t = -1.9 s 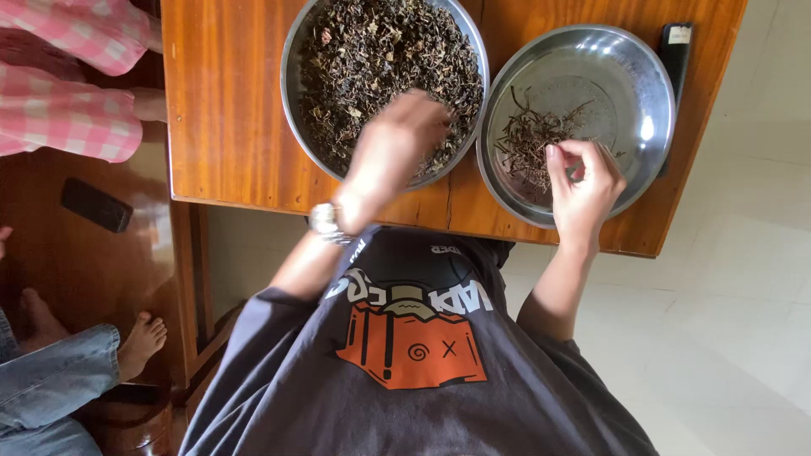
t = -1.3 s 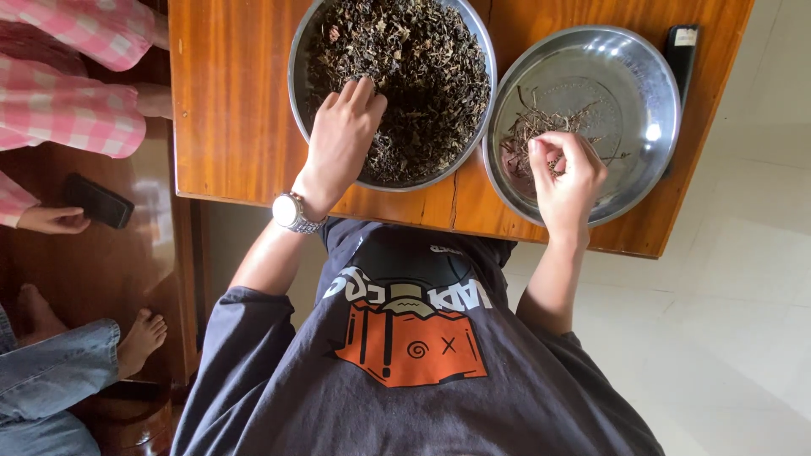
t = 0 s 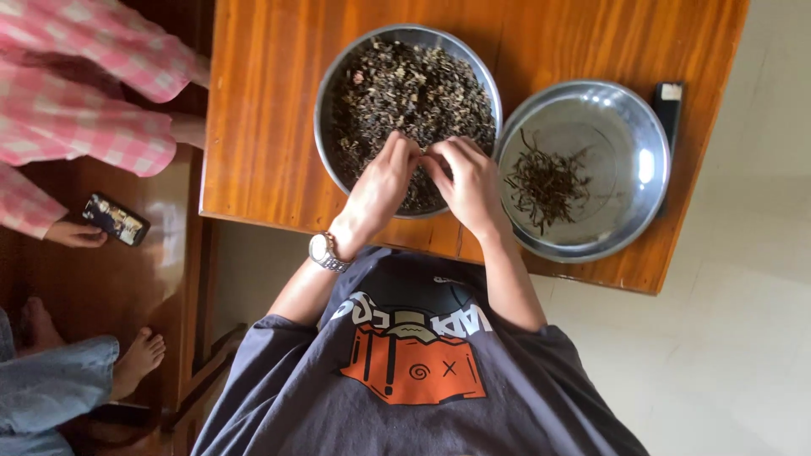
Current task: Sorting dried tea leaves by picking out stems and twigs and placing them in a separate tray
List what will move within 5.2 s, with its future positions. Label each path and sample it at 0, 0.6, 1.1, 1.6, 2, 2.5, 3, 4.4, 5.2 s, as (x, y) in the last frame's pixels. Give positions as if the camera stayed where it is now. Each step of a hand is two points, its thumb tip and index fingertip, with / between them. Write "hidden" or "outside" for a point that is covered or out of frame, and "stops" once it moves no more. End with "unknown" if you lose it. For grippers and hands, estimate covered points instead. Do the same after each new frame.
thin brown tea stem: (422, 151) (443, 155) (548, 195) (534, 192) hidden hidden hidden hidden hidden
left hand: (418, 160)/(418, 155) (438, 165)/(431, 162) (505, 205)/(499, 199) (521, 200)/(518, 195) (415, 121)/(451, 105) (425, 104)/(415, 70) (425, 94)/(417, 74) (432, 144)/(428, 139) (413, 70)/(423, 64)
right hand: (424, 158)/(430, 156) (453, 159)/(450, 157) (553, 196)/(553, 193) (539, 198)/(541, 203) (556, 186)/(564, 182) (557, 185)/(558, 185) (548, 183)/(549, 183) (444, 142)/(448, 139) (576, 185)/(573, 188)

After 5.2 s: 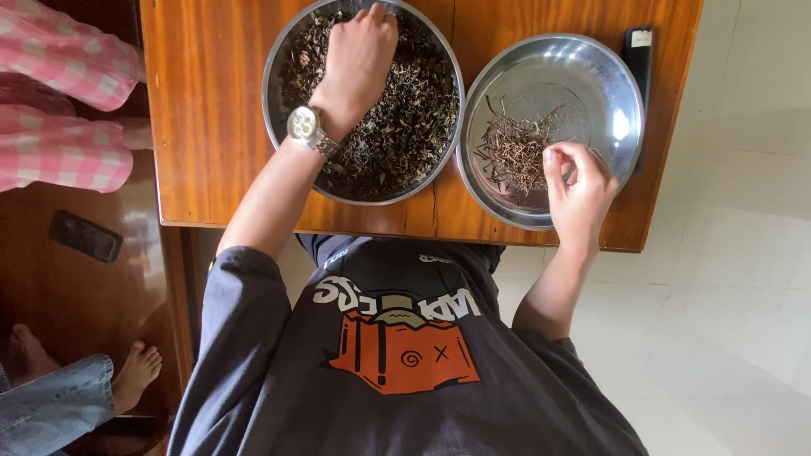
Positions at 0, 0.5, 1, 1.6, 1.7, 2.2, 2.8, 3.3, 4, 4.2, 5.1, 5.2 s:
thin brown tea stem: hidden hidden hidden hidden hidden hidden (393, 127) (400, 140) (481, 134) hidden hidden hidden
left hand: (372, 43)/(381, 36) (373, 60)/(375, 59) (381, 49)/(372, 62) (368, 58)/(379, 53) (374, 62)/(385, 52) (350, 60)/(368, 47) (387, 122)/(380, 121) (392, 149)/(392, 147) (321, 102)/(312, 98) (331, 105)/(320, 92) (375, 130)/(371, 77) (374, 126)/(373, 82)
right hand: (553, 149)/(550, 153) (539, 149)/(538, 150) (529, 144)/(528, 147) (518, 143)/(518, 148) (518, 144)/(517, 149) (514, 145)/(515, 148) (406, 134)/(412, 122) (403, 144)/(406, 140) (486, 137)/(488, 132) (536, 144)/(539, 140) (519, 147)/(520, 143) (519, 148)/(519, 144)

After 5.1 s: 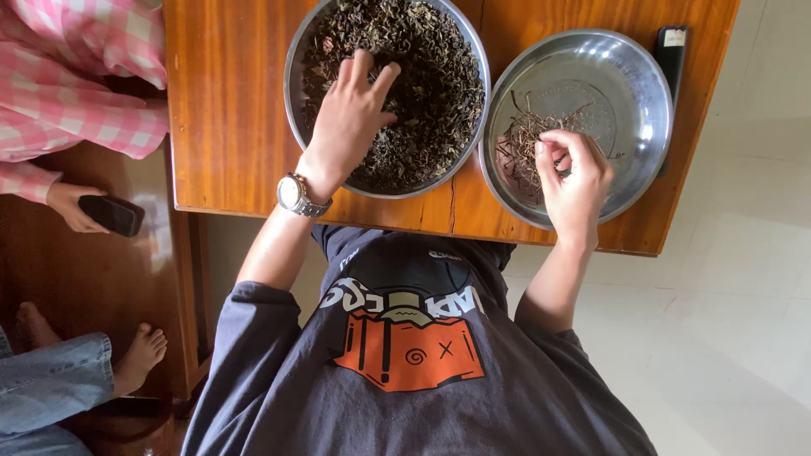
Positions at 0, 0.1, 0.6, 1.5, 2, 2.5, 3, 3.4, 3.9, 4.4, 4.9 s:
thin brown tea stem: hidden hidden hidden hidden hidden hidden (468, 106) (551, 144) hidden hidden hidden
left hand: (393, 117)/(392, 62) (391, 113)/(394, 67) (402, 59)/(390, 46) (397, 83)/(412, 70) (404, 92)/(393, 67) (373, 90)/(367, 79) (371, 110)/(377, 103) (389, 130)/(371, 106) (357, 118)/(372, 112) (370, 104)/(368, 109) (380, 106)/(376, 109)
right hand: (543, 141)/(545, 137) (544, 142)/(543, 138) (540, 142)/(540, 139) (537, 143)/(539, 139) (446, 83)/(441, 74) (433, 72)/(427, 68) (475, 101)/(477, 108) (554, 143)/(563, 144) (478, 100)/(485, 80) (448, 93)/(447, 78) (452, 86)/(458, 64)

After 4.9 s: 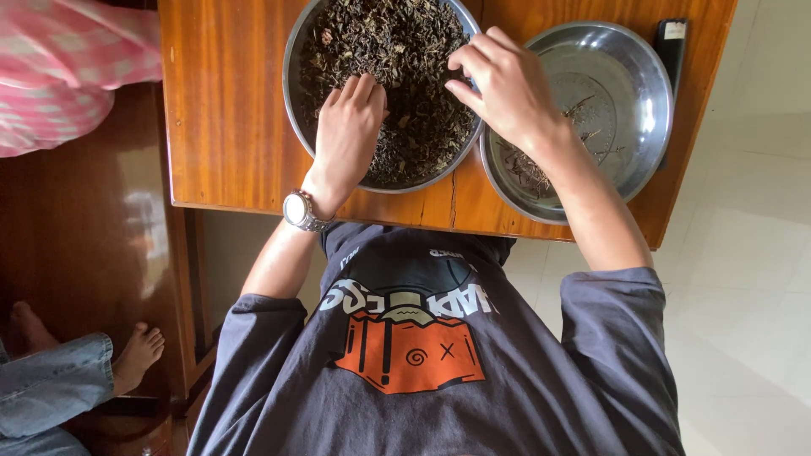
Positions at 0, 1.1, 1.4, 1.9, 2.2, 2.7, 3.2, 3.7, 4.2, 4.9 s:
thin brown tea stem: hidden (424, 60) (437, 75) (441, 134) (457, 145) hidden hidden hidden hidden hidden
left hand: (379, 104)/(375, 107) (393, 130)/(388, 129) (405, 127)/(400, 123) (442, 145)/(433, 140) (455, 155)/(452, 147) (348, 81)/(359, 76) (346, 78)/(363, 76) (353, 74)/(360, 77) (385, 93)/(386, 85) (396, 123)/(399, 120)
right hand: (450, 84)/(457, 62) (429, 56)/(431, 52) (441, 76)/(438, 71) (447, 132)/(442, 129) (457, 151)/(458, 146) (552, 131)/(558, 123) (553, 136)/(554, 136) (546, 140)/(548, 140) (448, 131)/(450, 120) (409, 117)/(412, 117)

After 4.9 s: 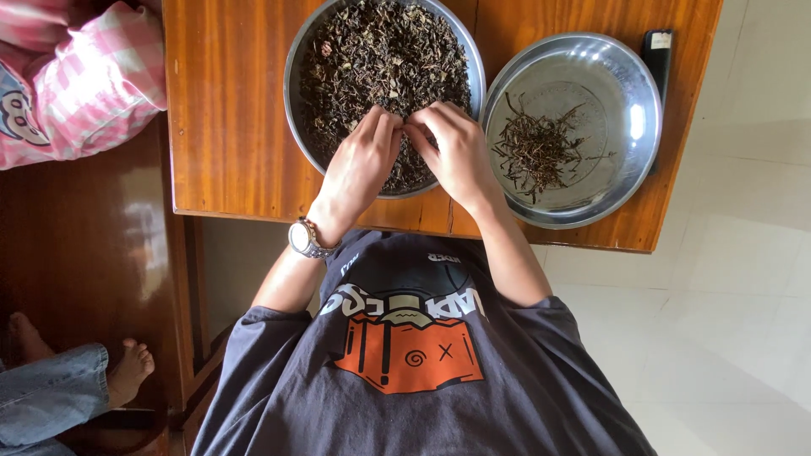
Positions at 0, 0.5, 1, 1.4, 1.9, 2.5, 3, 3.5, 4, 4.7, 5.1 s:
thin brown tea stem: (404, 123) (410, 133) (432, 139) hidden hidden hidden hidden hidden hidden hidden hidden
left hand: (395, 132)/(397, 129) (397, 137)/(395, 135) (410, 135)/(407, 140) (367, 85)/(345, 61) (366, 86)/(347, 79) (363, 94)/(347, 88) (355, 72)/(357, 76) (355, 80)/(357, 73) (396, 136)/(397, 121) (401, 125)/(405, 116) (348, 91)/(352, 93)
right hand: (407, 126)/(410, 126) (422, 131)/(420, 130) (444, 137)/(442, 136) (553, 128)/(550, 133) (557, 132)/(556, 141) (540, 133)/(541, 141) (537, 134)/(540, 144) (538, 136)/(539, 145) (459, 152)/(463, 152) (484, 146)/(484, 144) (539, 141)/(542, 134)

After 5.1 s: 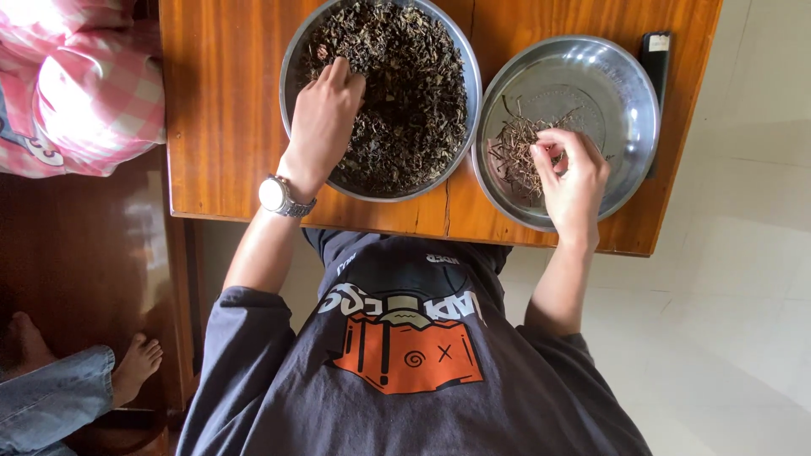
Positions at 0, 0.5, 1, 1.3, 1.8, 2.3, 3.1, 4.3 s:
left hand: (346, 92)/(351, 95) (375, 126)/(378, 126) (389, 147)/(390, 142) (388, 147)/(389, 142) (390, 146)/(387, 140) (389, 144)/(386, 138) (386, 143)/(385, 136) (537, 185)/(524, 182)
right hand: (538, 143)/(541, 136) (450, 75)/(445, 72) (436, 73)/(433, 61) (434, 69)/(434, 62) (428, 64)/(423, 57) (435, 61)/(431, 55) (426, 70)/(427, 67) (564, 163)/(563, 159)

